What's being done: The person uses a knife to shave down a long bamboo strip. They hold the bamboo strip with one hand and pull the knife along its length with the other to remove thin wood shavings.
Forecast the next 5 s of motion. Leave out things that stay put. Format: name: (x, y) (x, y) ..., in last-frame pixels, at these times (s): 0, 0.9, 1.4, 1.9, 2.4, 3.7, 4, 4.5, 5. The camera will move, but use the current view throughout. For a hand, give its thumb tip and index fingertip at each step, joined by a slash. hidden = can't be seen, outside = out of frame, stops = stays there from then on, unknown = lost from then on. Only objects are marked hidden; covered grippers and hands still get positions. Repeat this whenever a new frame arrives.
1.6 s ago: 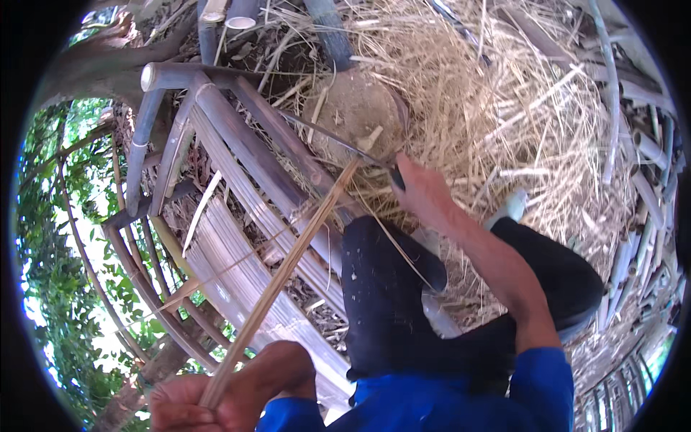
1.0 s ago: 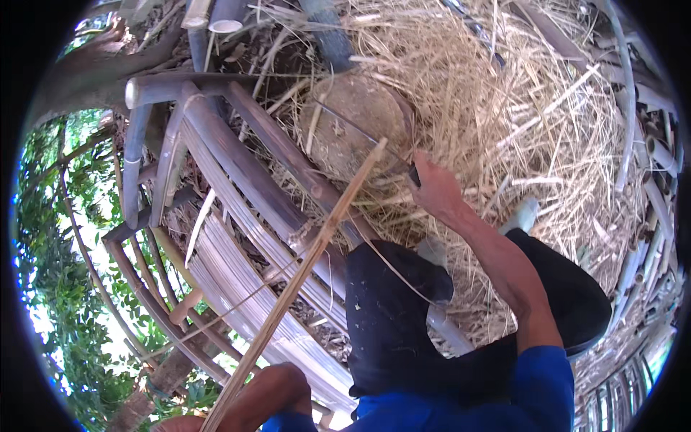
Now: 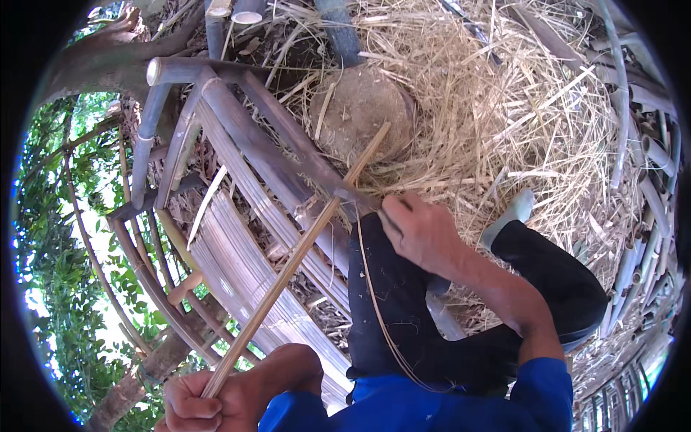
long knife with black handle: (340, 190) (278, 256) (348, 155) (402, 136) (346, 184) (328, 210) (330, 212) (374, 159) (398, 149)
thin bamboo strip: (294, 261) (282, 276) (279, 261) (277, 250) (269, 275) (277, 286) (277, 284) (277, 259) (266, 270)
left hand: outside outside outside outside/(185, 425) outside outside outside outside outside
right hand: (386, 214)/(389, 207) (359, 267)/(366, 256) (388, 186)/(392, 175) (408, 150)/(415, 143) (372, 214)/(382, 207) (360, 250)/(369, 235) (360, 249)/(371, 243) (386, 182)/(390, 173) (399, 165)/(405, 153)

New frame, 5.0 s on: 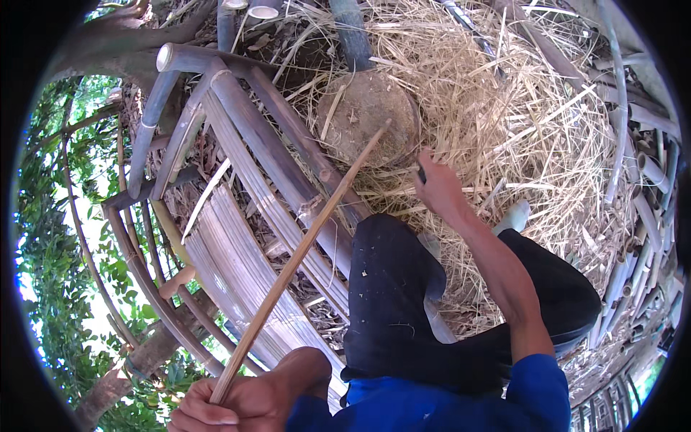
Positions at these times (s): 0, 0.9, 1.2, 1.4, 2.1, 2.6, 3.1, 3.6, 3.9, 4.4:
long knife with black handle: (412, 158) (410, 181) (343, 295) (295, 349) (189, 376) (220, 369) (215, 367) (230, 365) (240, 376) (239, 375)
thin bamboo strip: (294, 262) (183, 363) outside outside (255, 366) (262, 343) (271, 356) (295, 353) (299, 340) (283, 324)
right hand: (413, 173)/(419, 162) (411, 200)/(416, 186) (357, 324)/(373, 314) (314, 370)/(331, 363) (211, 395)/(217, 390) (243, 390)/(244, 384) (239, 387)/(240, 382) (249, 380)/(254, 377) (257, 385)/(261, 384) (270, 395)/(277, 392)

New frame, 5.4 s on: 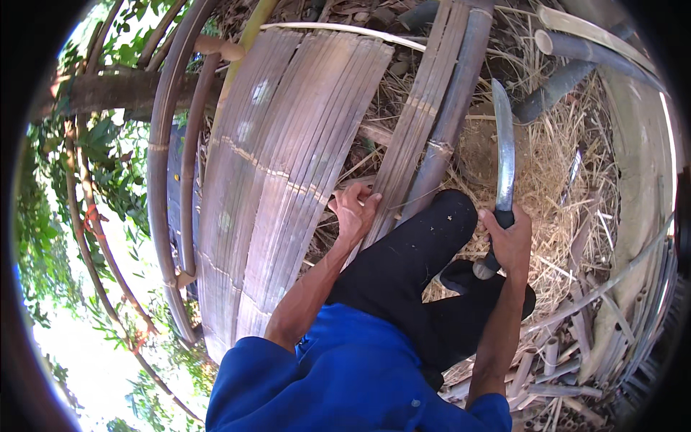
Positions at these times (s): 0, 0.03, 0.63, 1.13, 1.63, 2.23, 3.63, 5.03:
long knife with black handle: (505, 173) (509, 174) (518, 237) (527, 270) (513, 271) (499, 299) (565, 345) (560, 422)
thin bamboo strip: (380, 186) (382, 183) (366, 198) (366, 198) (366, 198) hidden hidden hidden
wide flat bamboo strip: (325, 201) (325, 201) (325, 201) (321, 200) (319, 182) (333, 208) (655, 166) (503, 393)
left hand: (377, 197)/(368, 196) (379, 196)/(370, 195) (421, 214)/(417, 211) (315, 239)/(304, 222) (279, 243)/(286, 228) (341, 276)/(362, 263) unknown
right hand: (483, 210)/(490, 214) (488, 211)/(494, 215) (475, 263)/(481, 267) (482, 294)/(486, 297) (458, 303)/(463, 308) (466, 308)/(460, 288) (539, 357)/(559, 342) outside/(545, 428)

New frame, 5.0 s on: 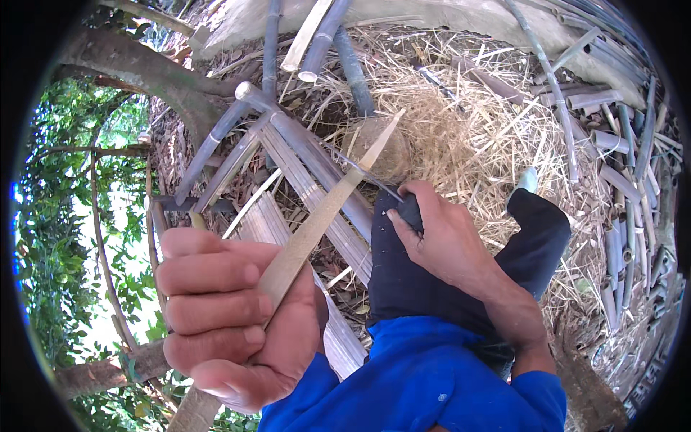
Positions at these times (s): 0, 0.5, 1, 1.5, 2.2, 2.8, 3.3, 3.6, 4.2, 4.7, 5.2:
long knife with black handle: (373, 178) (384, 167) (299, 206) (370, 175) (446, 21) (453, 9) (400, 83) (371, 105) (403, 116) (410, 106) (417, 158)
wide flat bamboo strip: (308, 235) (423, 212) (409, 217) (393, 236) outside outside (407, 31) (365, 81) (366, 108) (358, 79) (368, 141)
left hand: (198, 387)/(253, 343) (368, 408)/(342, 363) (339, 385)/(321, 366) (327, 381)/(314, 366) unknown
right hand: (394, 219)/(408, 191) (431, 236)/(449, 203) (423, 244)/(440, 210) (416, 213)/(429, 199) (486, 59)/(482, 42) (492, 37)/(487, 25) (430, 121)/(433, 96) (399, 135)/(406, 122) (407, 134)/(415, 126) (422, 118)/(431, 112) (433, 184)/(443, 177)

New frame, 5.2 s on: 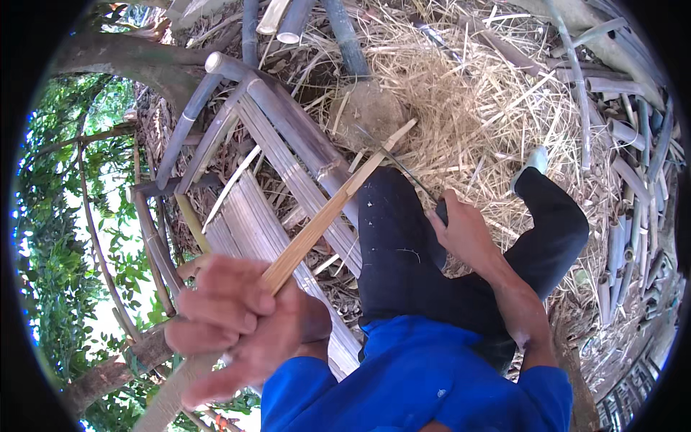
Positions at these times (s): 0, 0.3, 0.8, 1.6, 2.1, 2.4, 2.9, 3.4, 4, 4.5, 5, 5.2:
long knife with black handle: (408, 175) (307, 255) (328, 223) (354, 161) (383, 137) (396, 135) (390, 117) (423, 126) (393, 117) (382, 132) (302, 146) (301, 165)
wide flat bamboo strip: (302, 243) (352, 223) (343, 238) (341, 197) (346, 169) (348, 169) (351, 150) (347, 133) (298, 173) (261, 215) (300, 160) (311, 149)
left hand: (188, 407)/(229, 342) (263, 409)/(289, 336) (252, 413)/(276, 344) (245, 370)/(268, 311) (234, 316)/(274, 270) (226, 300)/(270, 262) (232, 274)/(277, 215) (242, 205)/(276, 166) (142, 335)/(171, 269) (140, 398)/(151, 343) (179, 323)/(214, 253) (196, 224)/(228, 241)
right hand: (428, 215)/(442, 205) (399, 253)/(409, 231) (397, 247)/(410, 229) (395, 201)/(405, 189) (404, 162)/(415, 156) (410, 156)/(419, 149) (407, 136)/(417, 130) (428, 136)/(439, 134) (409, 140)/(422, 142) (402, 163)/(412, 155) (371, 173)/(377, 150) (371, 173)/(379, 156)

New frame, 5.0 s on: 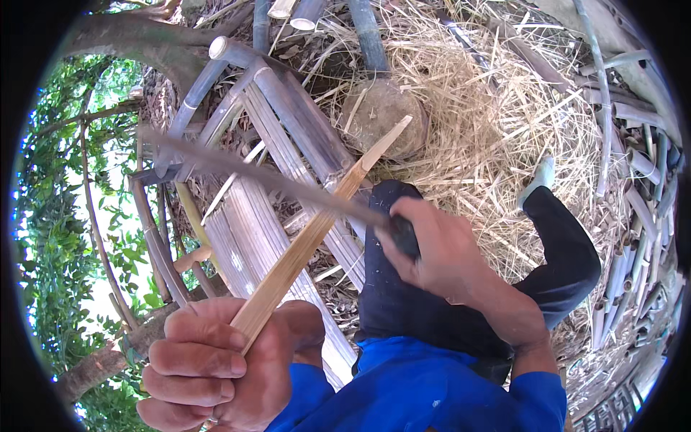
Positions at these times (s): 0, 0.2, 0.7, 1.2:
long knife with black handle: (302, 192) (301, 213) (360, 151) (383, 113)
wide flat bamboo strip: (297, 254) (312, 239) (306, 194) (335, 154)
left hand: outside/(208, 410) (182, 398)/(219, 399) (172, 426)/(194, 358) (157, 369)/(196, 275)
right hand: (387, 233)/(397, 207) (386, 228)/(398, 209) (395, 192)/(407, 178) (409, 148)/(417, 138)

